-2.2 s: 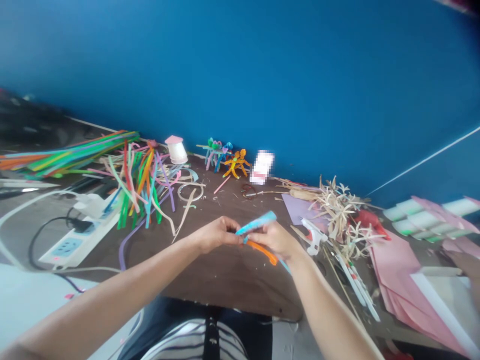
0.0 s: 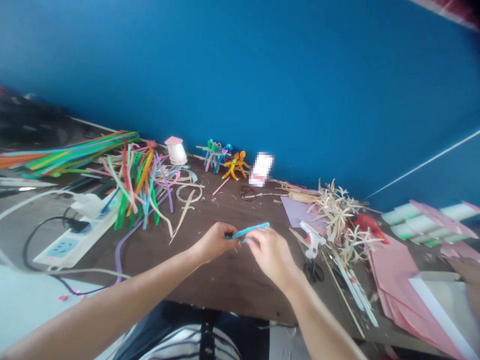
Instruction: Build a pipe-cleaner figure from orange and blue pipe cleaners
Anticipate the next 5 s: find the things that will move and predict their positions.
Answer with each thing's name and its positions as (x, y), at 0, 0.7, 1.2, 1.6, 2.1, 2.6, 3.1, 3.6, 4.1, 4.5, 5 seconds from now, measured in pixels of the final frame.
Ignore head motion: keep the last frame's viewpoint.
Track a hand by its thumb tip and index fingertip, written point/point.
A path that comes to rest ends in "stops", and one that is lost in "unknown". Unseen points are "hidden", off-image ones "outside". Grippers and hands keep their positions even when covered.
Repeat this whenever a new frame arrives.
left hand: (240, 242)/(240, 246) (242, 229)/(240, 234) (239, 241)/(239, 243) (244, 240)/(243, 241) (237, 238)/(237, 242) (244, 241)/(243, 243) (238, 238)/(238, 243) (243, 245)/(243, 244) (247, 239)/(245, 240) stops
right hand: (250, 239)/(246, 242) (243, 238)/(242, 242) (252, 236)/(247, 237) (247, 241)/(243, 247) (251, 244)/(246, 244) (249, 242)/(244, 249) (251, 248)/(246, 249) (251, 245)/(248, 252) (252, 237)/(248, 237) (254, 237)/(248, 239) (253, 248)/(247, 244)

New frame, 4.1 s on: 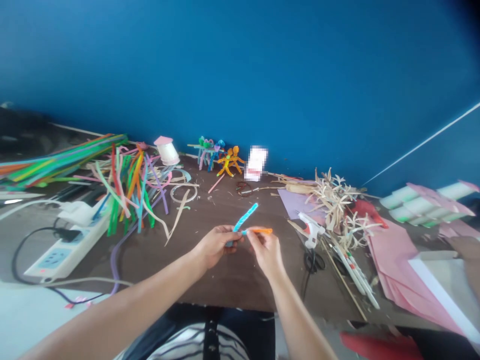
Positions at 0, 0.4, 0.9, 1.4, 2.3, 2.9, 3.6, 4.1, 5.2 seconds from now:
left hand: (244, 234)/(242, 236) (243, 232)/(245, 235) (246, 232)/(244, 236) (245, 242)/(244, 245) (240, 236)/(240, 239) (244, 239)/(243, 241) (243, 242)/(239, 246) (242, 232)/(240, 234) (240, 248)/(237, 250)
right hand: (249, 232)/(245, 232) (250, 231)/(244, 235) (250, 243)/(244, 240) (255, 238)/(251, 242) (252, 246)/(248, 250) (247, 239)/(248, 251) (257, 238)/(253, 239) (246, 244)/(244, 256) (252, 242)/(248, 246)

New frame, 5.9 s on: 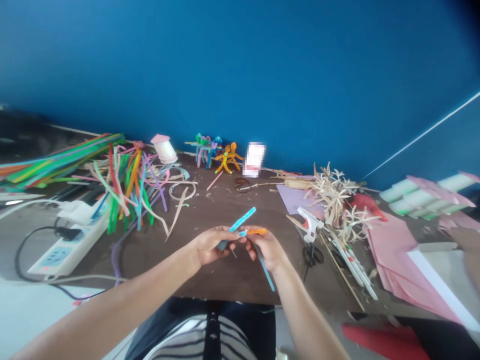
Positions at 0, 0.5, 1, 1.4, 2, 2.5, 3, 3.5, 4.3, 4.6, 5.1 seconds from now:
orange and blue pipe-cleaner figure: (240, 232) (240, 228) (245, 225) (251, 208) (247, 198) (244, 201) (243, 202) (242, 202) (239, 205) (245, 213) (240, 201)
left hand: (240, 236)/(241, 236) (239, 228)/(240, 228) (234, 206)/(234, 212) (257, 208)/(258, 201) (248, 202)/(248, 204) (241, 207)/(243, 202) (242, 209)/(243, 205) (241, 207)/(242, 204) (238, 211)/(239, 212) (240, 215)/(241, 216) (237, 205)/(238, 204)
right hand: (247, 233)/(242, 234) (247, 230)/(241, 227) (253, 220)/(247, 224) (256, 206)/(251, 209) (253, 203)/(249, 204) (247, 208)/(241, 209) (247, 210)/(241, 209) (246, 210)/(241, 209) (248, 210)/(245, 211) (250, 211)/(247, 212) (244, 213)/(242, 215)

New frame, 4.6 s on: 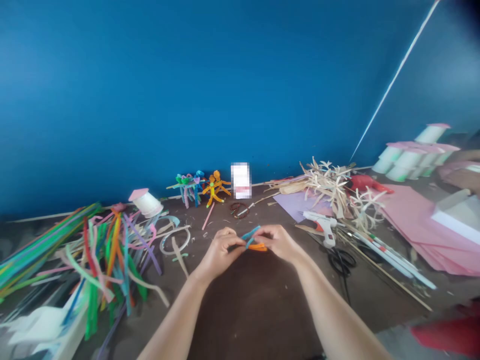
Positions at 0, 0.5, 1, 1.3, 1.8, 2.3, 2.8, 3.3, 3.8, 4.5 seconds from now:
orange and blue pipe-cleaner figure: (249, 241) (240, 230) (240, 234) (240, 234) (240, 232) (243, 235) (247, 233) (240, 231) (239, 232) (246, 233)
left hand: (245, 246)/(246, 246) (237, 235)/(239, 233) (238, 234)/(240, 237) (240, 236)/(242, 239) (237, 237)/(240, 238) (240, 241)/(244, 244) (242, 237)/(245, 238) (237, 232)/(240, 229) (239, 237)/(243, 237) (243, 236)/(245, 232)
right hand: (254, 237)/(251, 239) (249, 241)/(247, 244) (248, 240)/(244, 236) (246, 242)/(240, 241) (247, 240)/(241, 242) (252, 234)/(251, 235) (252, 231)/(256, 233) (246, 239)/(245, 240) (249, 238)/(246, 240) (251, 231)/(255, 232)

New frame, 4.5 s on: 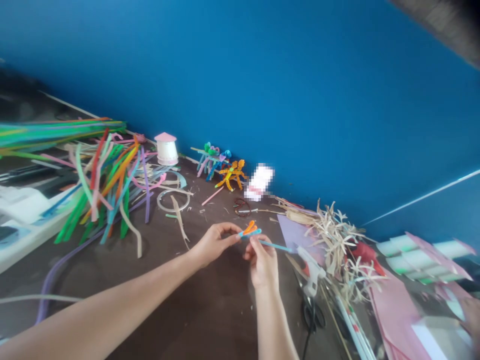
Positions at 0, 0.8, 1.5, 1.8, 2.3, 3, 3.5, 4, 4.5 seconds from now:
orange and blue pipe-cleaner figure: (245, 235) (239, 234) (247, 247) (248, 240) (238, 230) (250, 250) (241, 231) (241, 236) (239, 236)
left hand: (242, 236)/(244, 234) (239, 232)/(241, 233) (240, 251)/(240, 258) (244, 241)/(244, 243) (236, 228)/(239, 227) (241, 250)/(246, 254) (239, 230)/(242, 228) (242, 233)/(243, 231) (239, 232)/(240, 233)
right hand: (252, 237)/(253, 239) (243, 244)/(240, 245) (257, 241)/(257, 248) (261, 238)/(262, 242) (242, 247)/(239, 250) (260, 238)/(258, 244) (247, 241)/(245, 245) (251, 240)/(249, 244) (244, 248)/(240, 250)

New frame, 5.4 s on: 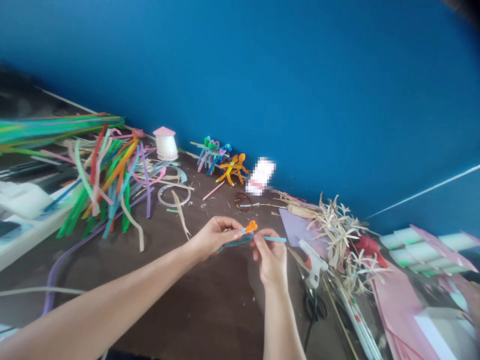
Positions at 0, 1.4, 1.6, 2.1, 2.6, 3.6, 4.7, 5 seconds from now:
orange and blue pipe-cleaner figure: (244, 236) (245, 231) (244, 230) (247, 235) (242, 235) (244, 237) (242, 240) (246, 251)
left hand: (244, 232)/(244, 236) (240, 228)/(242, 229) (237, 227)/(241, 225) (239, 239)/(244, 243) (243, 231)/(243, 233) (237, 234)/(239, 235) (235, 231)/(236, 234) (239, 247)/(242, 252)
right hand: (255, 235)/(256, 238) (251, 237)/(249, 239) (246, 240)/(242, 241) (255, 234)/(253, 238) (256, 234)/(255, 235) (248, 241)/(243, 241) (247, 240)/(245, 243) (253, 236)/(254, 244)

